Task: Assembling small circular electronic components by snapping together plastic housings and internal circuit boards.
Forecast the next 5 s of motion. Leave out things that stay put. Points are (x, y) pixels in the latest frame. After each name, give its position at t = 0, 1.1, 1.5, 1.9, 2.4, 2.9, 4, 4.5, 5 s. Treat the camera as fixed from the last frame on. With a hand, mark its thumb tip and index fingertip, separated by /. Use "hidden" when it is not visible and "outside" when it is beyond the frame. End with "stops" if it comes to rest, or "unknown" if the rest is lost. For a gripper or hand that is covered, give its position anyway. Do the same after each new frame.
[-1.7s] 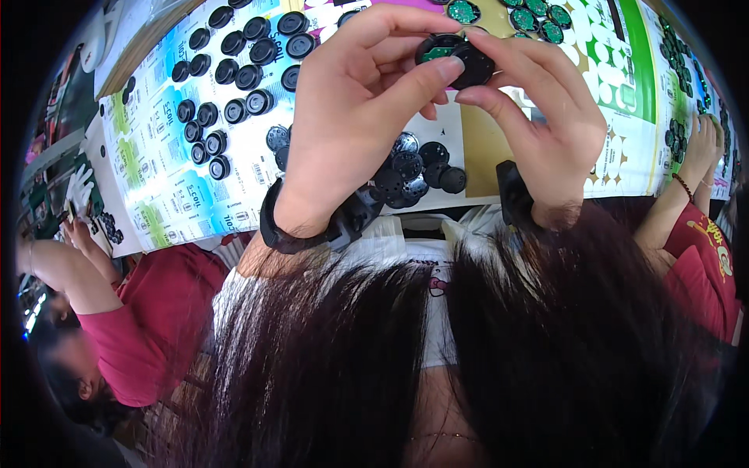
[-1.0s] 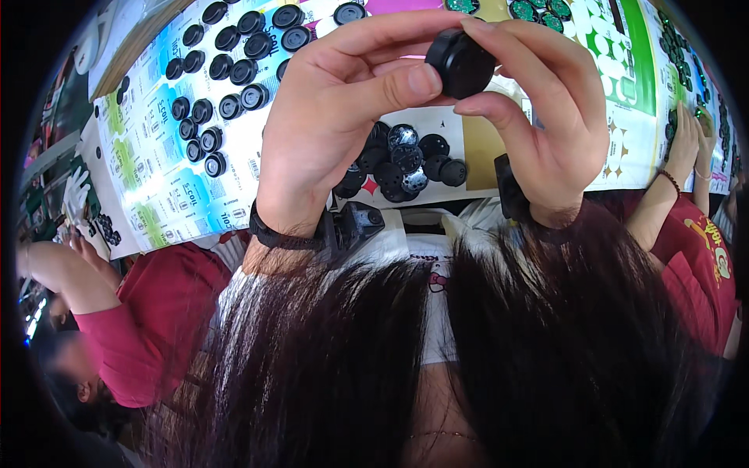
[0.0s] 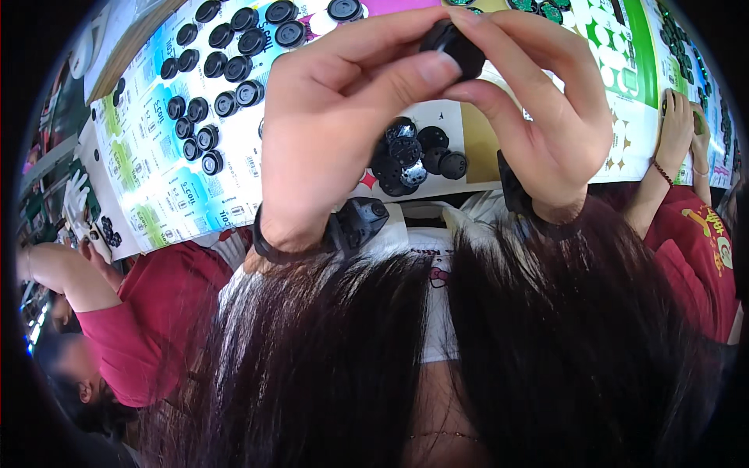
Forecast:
black round housing with green circuit board: (445, 51) (225, 94) (233, 110) (241, 128) stops
black round plastic cover: (461, 49) (225, 96) (233, 113) (241, 131) stops
black round housing with green circuit board: hidden (451, 43) (451, 43) (459, 41) (444, 35) (453, 67) (467, 72) (470, 89) (471, 89)
black round plastic cover: hidden hidden (425, 104) (528, 68) (515, 64) (503, 67) (502, 85) (488, 95) (485, 93)
left hand: (448, 61)/(438, 24) (264, 130)/(244, 96) (343, 61)/(341, 15) (454, 49)/(447, 24) (459, 65)/(445, 34) (453, 91)/(452, 58) (452, 91)/(475, 47) (446, 108)/(458, 55) (453, 97)/(467, 66)
right hand: (446, 95)/(463, 19) (419, 159)/(395, 146) (453, 127)/(427, 100) (533, 76)/(528, 45) (537, 65)/(540, 42) (526, 87)/(526, 58) (492, 110)/(512, 54) (480, 123)/(494, 61) (481, 118)/(490, 62)

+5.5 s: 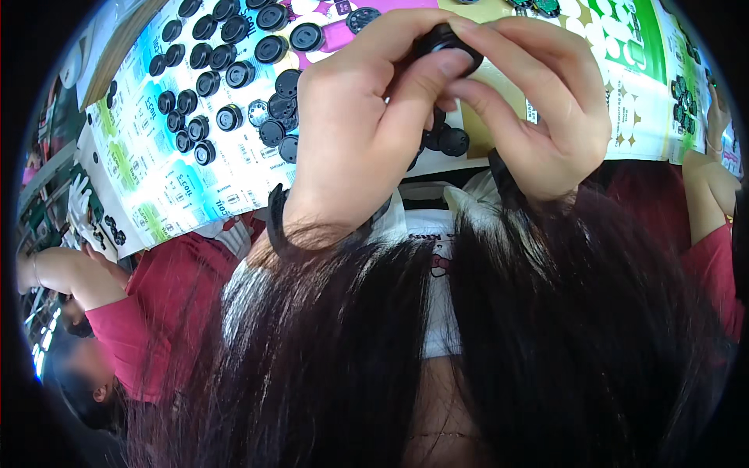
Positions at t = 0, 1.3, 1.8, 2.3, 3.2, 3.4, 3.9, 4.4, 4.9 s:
black round housing with green circuit board: hidden hidden outside outside (321, 24) (349, 16) (377, 21) (386, 32) (409, 28)
black round plastic cover: hidden hidden hidden (388, 76) (380, 28) (407, 18) (425, 28) (439, 26) (439, 33)
left hand: (468, 71)/(479, 29) outside outside outside (312, 10)/outside (355, 25)/outside (378, 35)/outside (353, 47)/outside (346, 42)/outside
right hand: (470, 68)/(472, 11) (399, 88)/(378, 63) (404, 84)/(380, 68) (417, 73)/(378, 63) (415, 32)/(400, 19) (444, 21)/(426, 20) (423, 64)/outside (423, 70)/outside (418, 76)/outside

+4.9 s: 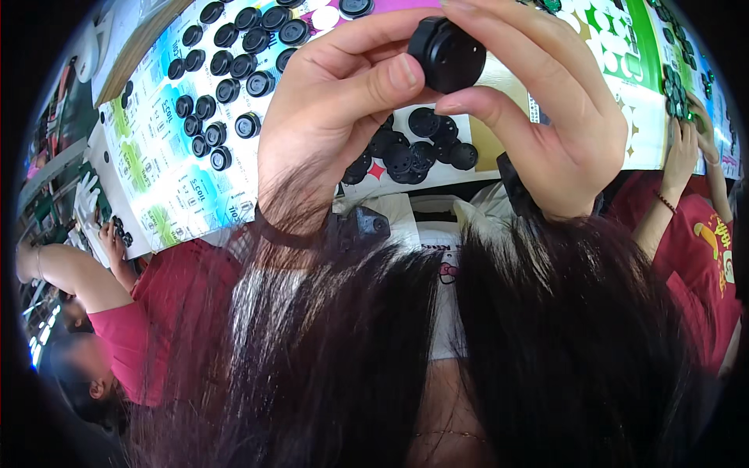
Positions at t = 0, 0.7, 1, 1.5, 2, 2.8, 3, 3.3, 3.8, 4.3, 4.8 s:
black round housing with green circuit board: (428, 51) (428, 54) (429, 50) (429, 38) (362, 6) (348, 10) (348, 10) hidden hidden hidden hidden
black round plastic cover: (454, 56) (449, 58) (441, 44) (429, 29) hidden hidden hidden hidden hidden hidden hidden
black round housing with green circuit board: outside outside outside outside outside outside outside (445, 36) (458, 41) (474, 62) (455, 42)
black round plastic cover: hidden hidden hidden hidden (417, 120) (490, 76) (490, 60) (489, 52) (487, 45) (491, 83) (484, 47)
left hand: (378, 62)/(403, 20) (378, 59)/(407, 28) (415, 52)/(431, 24) (460, 60)/(446, 29) outside (447, 36)/(451, 22) (445, 28)/(452, 15) (440, 42)/(447, 21) (464, 67)/(462, 37) (447, 64)/(454, 31) (443, 53)/(454, 23)
right hand: (434, 95)/(451, 18) (434, 89)/(449, 21) (430, 74)/(439, 18) (444, 62)/(448, 11) (428, 124)/(415, 103) (509, 83)/(499, 60) (506, 77)/(498, 45) (504, 69)/(499, 37) (502, 67)/(500, 22) (507, 70)/(509, 33) (485, 77)/(494, 20)

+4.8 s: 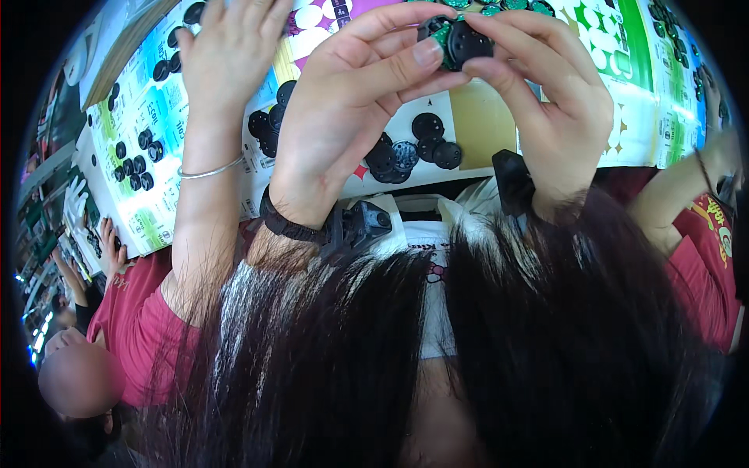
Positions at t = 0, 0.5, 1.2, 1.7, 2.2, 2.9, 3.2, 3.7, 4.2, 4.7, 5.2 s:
black round housing with green circuit board: (439, 40) (443, 58) (447, 68) (444, 68) (458, 75) (441, 57) (434, 74) (430, 106) (199, 114) hidden hidden
black round plastic cover: (469, 44) (471, 56) (471, 73) (470, 82) (483, 80) (447, 49) (440, 66) (439, 103) (195, 121) hidden hidden
left hand: (428, 51)/(440, 21) (426, 62)/(437, 31) (432, 73)/(440, 36) (432, 84)/(439, 41) (429, 89)/(438, 42) (431, 73)/(432, 41) (420, 66)/(438, 46) (406, 109)/(434, 90) (230, 108)/(208, 86) (264, 78)/(233, 23) outside
right hand: (471, 75)/(480, 18) (463, 92)/(474, 29) (454, 106)/(473, 38) (472, 108)/(488, 40) (461, 118)/(487, 40) (448, 66)/(458, 11) (455, 99)/(447, 40) (510, 137)/(510, 109) (515, 92)/(557, 39) (437, 81)/outside (470, 24)/outside

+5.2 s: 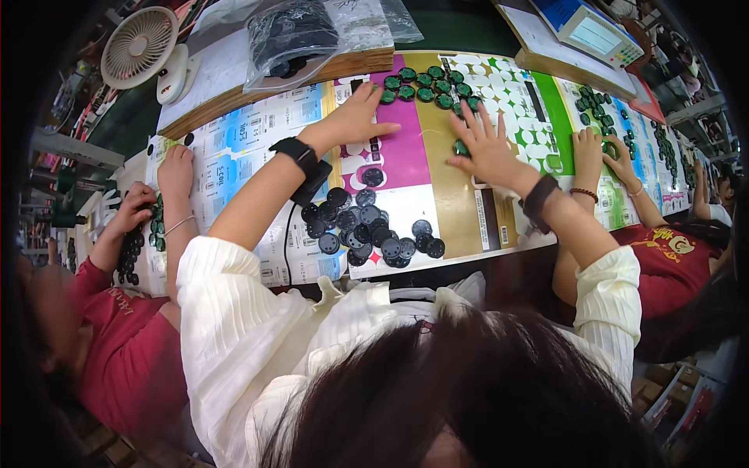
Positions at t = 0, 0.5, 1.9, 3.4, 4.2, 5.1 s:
black round housing with green circuit board: hidden hidden hidden (348, 206) (396, 190) (407, 192)
black round plastic cover: hidden hidden hidden (386, 242) (408, 193) (415, 192)
bunch of round housings with green circuit boards: (428, 87) (425, 91) (355, 159) stops
left hand: (397, 131)/(376, 89) (429, 118)/(421, 73) (345, 194)/(339, 175) (353, 170)/(356, 158) (399, 209)/(395, 174) (390, 192)/(399, 172)
right hand: (449, 164)/(452, 115) (432, 127)/(424, 81) (389, 222)/(385, 207) (393, 250)/(384, 232) (422, 199)/(417, 201) (417, 214)/(416, 178)

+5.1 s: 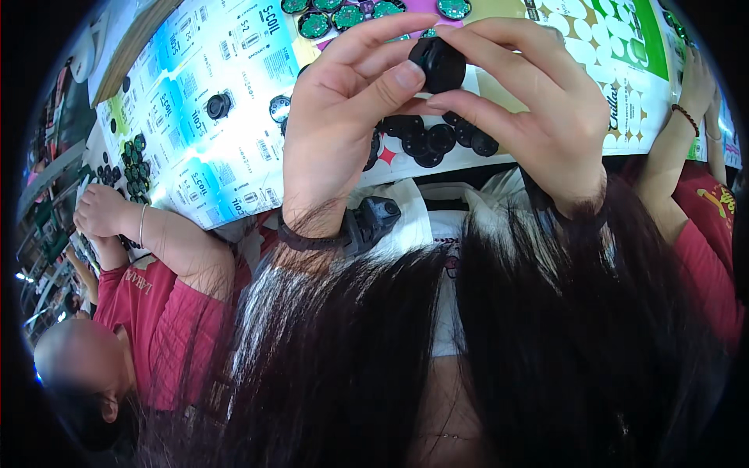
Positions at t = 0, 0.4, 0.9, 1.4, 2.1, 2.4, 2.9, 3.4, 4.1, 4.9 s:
black round housing with green circuit board: (426, 62) (424, 63) (423, 68) (427, 71) (428, 86) (276, 30) (219, 58) stops
black round plastic cover: (445, 66) (443, 65) (443, 70) (446, 74) (432, 75) (279, 27) (218, 61) stops
black round housing with green circuit board: (453, 7) (453, 7) (453, 7) (453, 7) (453, 7) (453, 7) (453, 7) (457, 37) (491, 57) (506, 72)
black round plastic cover: (485, 142) (485, 142) (485, 142) (485, 142) (485, 142) (485, 142) (485, 138) (533, 85) (525, 70) (526, 81)
left hand: (392, 60)/(409, 23) (384, 74)/(397, 25) (383, 81)/(397, 32) (413, 89)/(425, 34) (420, 79)/(439, 56) (258, 35)/(271, 9) (326, 36)/(316, 0) (443, 37)/(456, 14) (479, 61)/(474, 34) (475, 63)/(486, 40)
right hand: (451, 95)/(443, 32) (445, 92)/(450, 30) (439, 100)/(445, 40) (446, 113)/(452, 37) (443, 85)/(431, 47) (495, 73)/(488, 30) (482, 147)/(481, 122) (540, 104)/(528, 77) (532, 96)/(526, 56) (494, 111)/(520, 47)

